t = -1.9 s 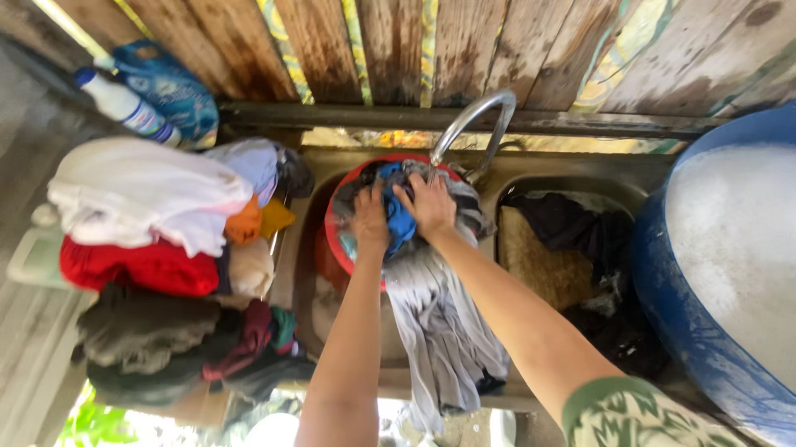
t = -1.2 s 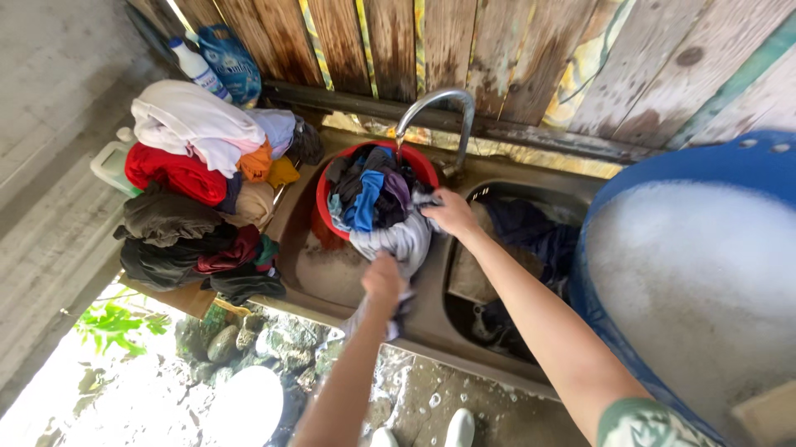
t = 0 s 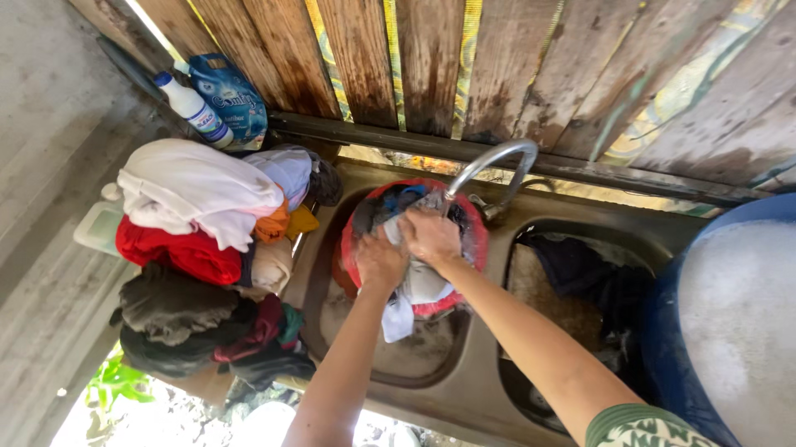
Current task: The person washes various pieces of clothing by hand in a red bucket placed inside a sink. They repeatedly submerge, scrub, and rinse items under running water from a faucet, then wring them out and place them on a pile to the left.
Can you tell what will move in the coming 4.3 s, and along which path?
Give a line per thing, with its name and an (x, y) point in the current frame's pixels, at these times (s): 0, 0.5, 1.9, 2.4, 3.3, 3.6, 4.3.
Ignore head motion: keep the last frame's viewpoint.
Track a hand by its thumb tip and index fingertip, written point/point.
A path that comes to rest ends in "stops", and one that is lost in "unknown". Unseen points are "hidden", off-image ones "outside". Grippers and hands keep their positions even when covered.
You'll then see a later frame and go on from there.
light gray garment with black waistband: (413, 267) (412, 263) (403, 262) (399, 264) (396, 270) stops
small gray and black cloth: hidden hidden hidden (437, 243) (430, 238) (436, 224) hidden
left hand: (404, 236)/(378, 229) (406, 224)/(390, 230) (424, 258)/(417, 225) (425, 258)/(417, 213) (407, 206)/(421, 206) (402, 201)/(419, 205) (427, 230)/(425, 222)
right hand: (402, 220)/(409, 219) (423, 208)/(425, 205) (410, 230)/(414, 236) (453, 203)/(442, 207) (434, 208)/(435, 203) (394, 213)/(398, 221) (435, 224)/(439, 215)

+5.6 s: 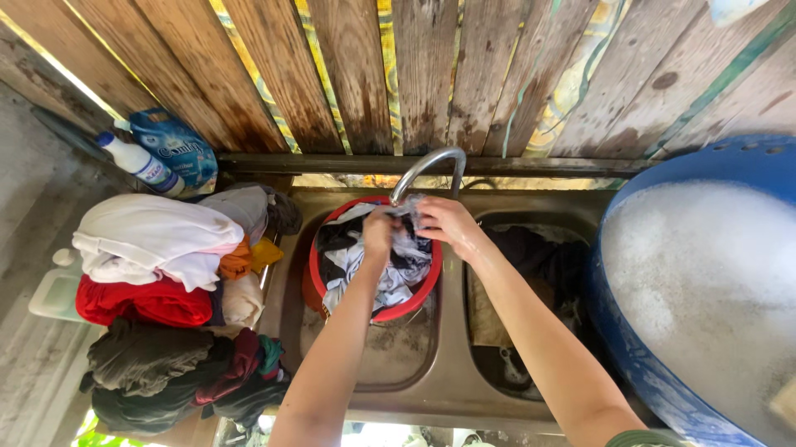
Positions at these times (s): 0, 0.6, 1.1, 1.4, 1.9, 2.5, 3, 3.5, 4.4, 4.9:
small gray and black cloth: (404, 223) (406, 230) (396, 208) (401, 215) (385, 211) (392, 210) (386, 217) (356, 253) (203, 359) (222, 348)
left hand: (400, 218)/(393, 205) (370, 218)/(361, 188) (392, 221)/(382, 192) (403, 236)/(385, 201) (386, 199)/(374, 198) (396, 193)/(383, 189) (381, 211)/(380, 215) (351, 237)/(340, 244) (231, 352)/(203, 359) (248, 354)/(218, 352)
right hand: (427, 205)/(418, 202) (438, 203)/(435, 214) (428, 186)/(413, 190) (417, 185)/(405, 182) (399, 209)/(395, 205) (398, 196)/(389, 190) (399, 202)/(391, 206) (361, 221)/(355, 223) (246, 368)/(215, 356) (262, 332)/(220, 309)

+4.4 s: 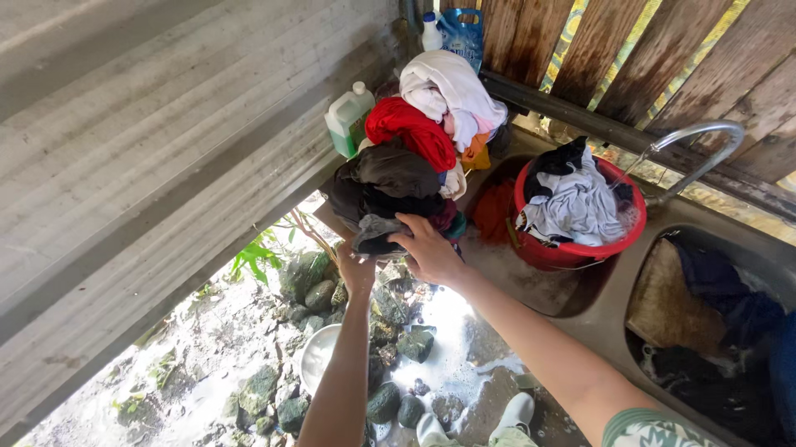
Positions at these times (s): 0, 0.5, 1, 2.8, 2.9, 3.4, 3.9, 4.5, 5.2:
light gray garment with black waistband: (575, 202) (575, 202) (575, 202) (539, 235) (545, 238) (626, 222) (587, 237) (576, 233) (555, 235)
small gray and black cloth: (379, 236) (385, 240) (404, 245) (392, 259) stops
left hand: (380, 251)/(359, 243) (393, 259)/(374, 244) (384, 239)/(367, 227) (489, 274)/(484, 252) (498, 273)/(490, 254) (534, 205)/(545, 203) (547, 220)/(536, 203) (554, 241)/(543, 216) (528, 234)/(527, 215)
right hand: (407, 261)/(396, 237) (429, 244)/(415, 207) (429, 248)/(415, 209) (540, 237)/(546, 219) (545, 236)/(549, 222) (668, 238)/(662, 219) (597, 243)/(607, 213) (567, 232)/(567, 221) (568, 253)/(583, 235)

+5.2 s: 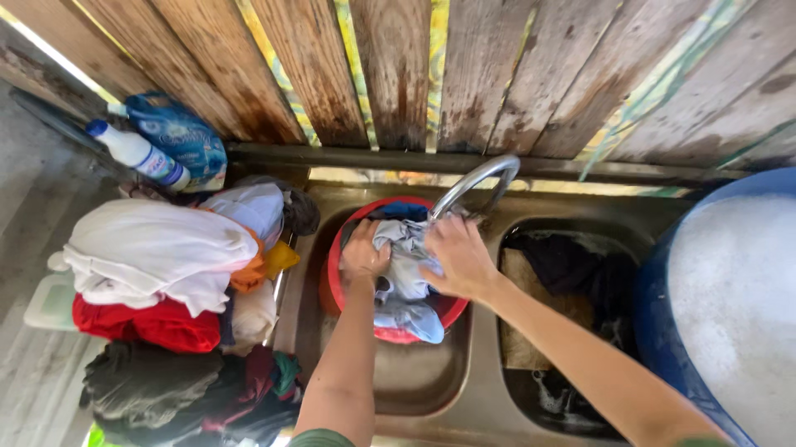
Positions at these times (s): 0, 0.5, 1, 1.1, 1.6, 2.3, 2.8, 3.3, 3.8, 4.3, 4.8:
light gray garment with black waistband: (402, 261) (416, 241) (396, 234) (396, 224) (394, 257) (377, 261) (424, 248) (409, 252) (405, 249) (387, 265) (403, 259)
left hand: (387, 243)/(377, 222) (400, 253)/(376, 218) (390, 260)/(358, 238) (368, 239)/(356, 224) (429, 237)/(429, 218) (422, 230)/(417, 221) (398, 236)/(387, 204) (381, 258)/(353, 220) (366, 223)/(368, 212) (417, 220)/(404, 221) (394, 236)/(401, 225)
right hand: (422, 274)/(427, 247) (444, 267)/(444, 263) (414, 180)/(401, 187) (421, 175)/(407, 180) (444, 252)/(454, 232) (432, 254)/(438, 237) (490, 200)/(475, 203) (462, 255)/(455, 209) (468, 212)/(459, 193) (442, 213)/(443, 210) (436, 264)/(433, 205)

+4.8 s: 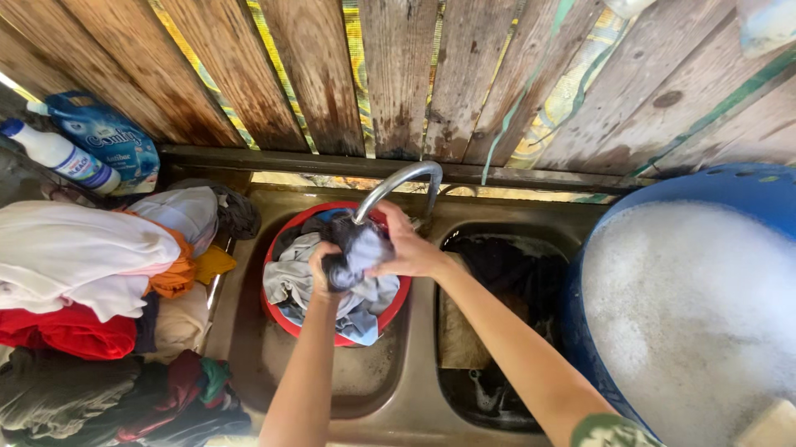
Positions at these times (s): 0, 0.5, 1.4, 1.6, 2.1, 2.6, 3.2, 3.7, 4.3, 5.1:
light gray garment with black waistband: (346, 267) (349, 259) (346, 265) (350, 264) (334, 260) (376, 273) (421, 259) (469, 237) (477, 261) (278, 283)
left hand: (338, 244)/(347, 234) (359, 220)/(321, 206) (372, 298)/(343, 247) (368, 273)/(359, 248) (360, 255)/(338, 230) (360, 311)/(331, 242) (325, 197)/(324, 178) (392, 289)/(400, 239) (459, 266)/(456, 224) (267, 248)/(242, 220)
right hand: (375, 271)/(373, 213) (362, 252)/(373, 209) (352, 256)/(358, 234) (350, 260)/(355, 236) (334, 254)/(339, 245) (395, 243)/(389, 237) (531, 188)/(460, 171) (515, 181)/(479, 162) (487, 208)/(453, 206) (359, 232)/(317, 235)

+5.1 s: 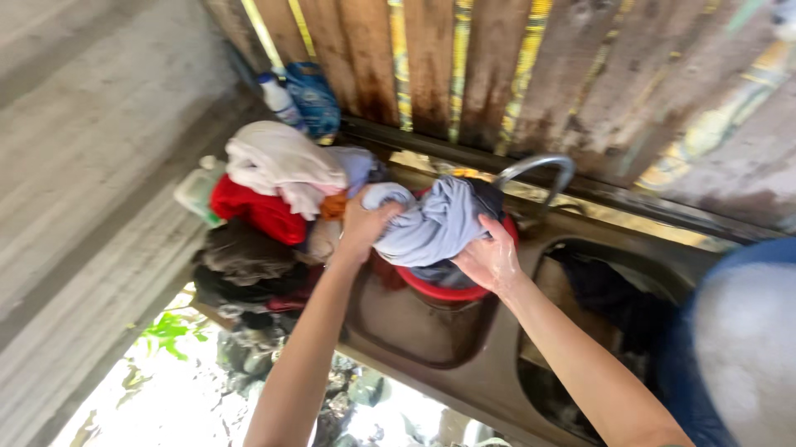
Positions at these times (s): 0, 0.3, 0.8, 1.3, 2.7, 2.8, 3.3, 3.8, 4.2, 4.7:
light gray garment with black waistband: (429, 223) (266, 190) (241, 208) (229, 209) stops
dark garment with ribbed waistband: (446, 229) (446, 229) (446, 229) (446, 241) (447, 236) (456, 231) (451, 193) (456, 236) (452, 257) (453, 263)
left hand: (405, 210)/(389, 187) (232, 163)/(203, 144) (265, 225)/(229, 206) (395, 251)/(402, 232) (449, 261)/(432, 237) (462, 270)/(438, 260) (402, 199)/(405, 195) (453, 261)/(437, 223) (439, 282)/(443, 253) (439, 289)/(437, 268)
right hand: (482, 215)/(446, 210) (338, 209)/(322, 201) (312, 224)/(313, 217) (448, 243)/(448, 236) (458, 235)/(460, 236) (465, 204)/(459, 202) (486, 182)/(498, 184) (474, 286)/(467, 270) (462, 289)/(457, 273) (447, 295)/(446, 280)

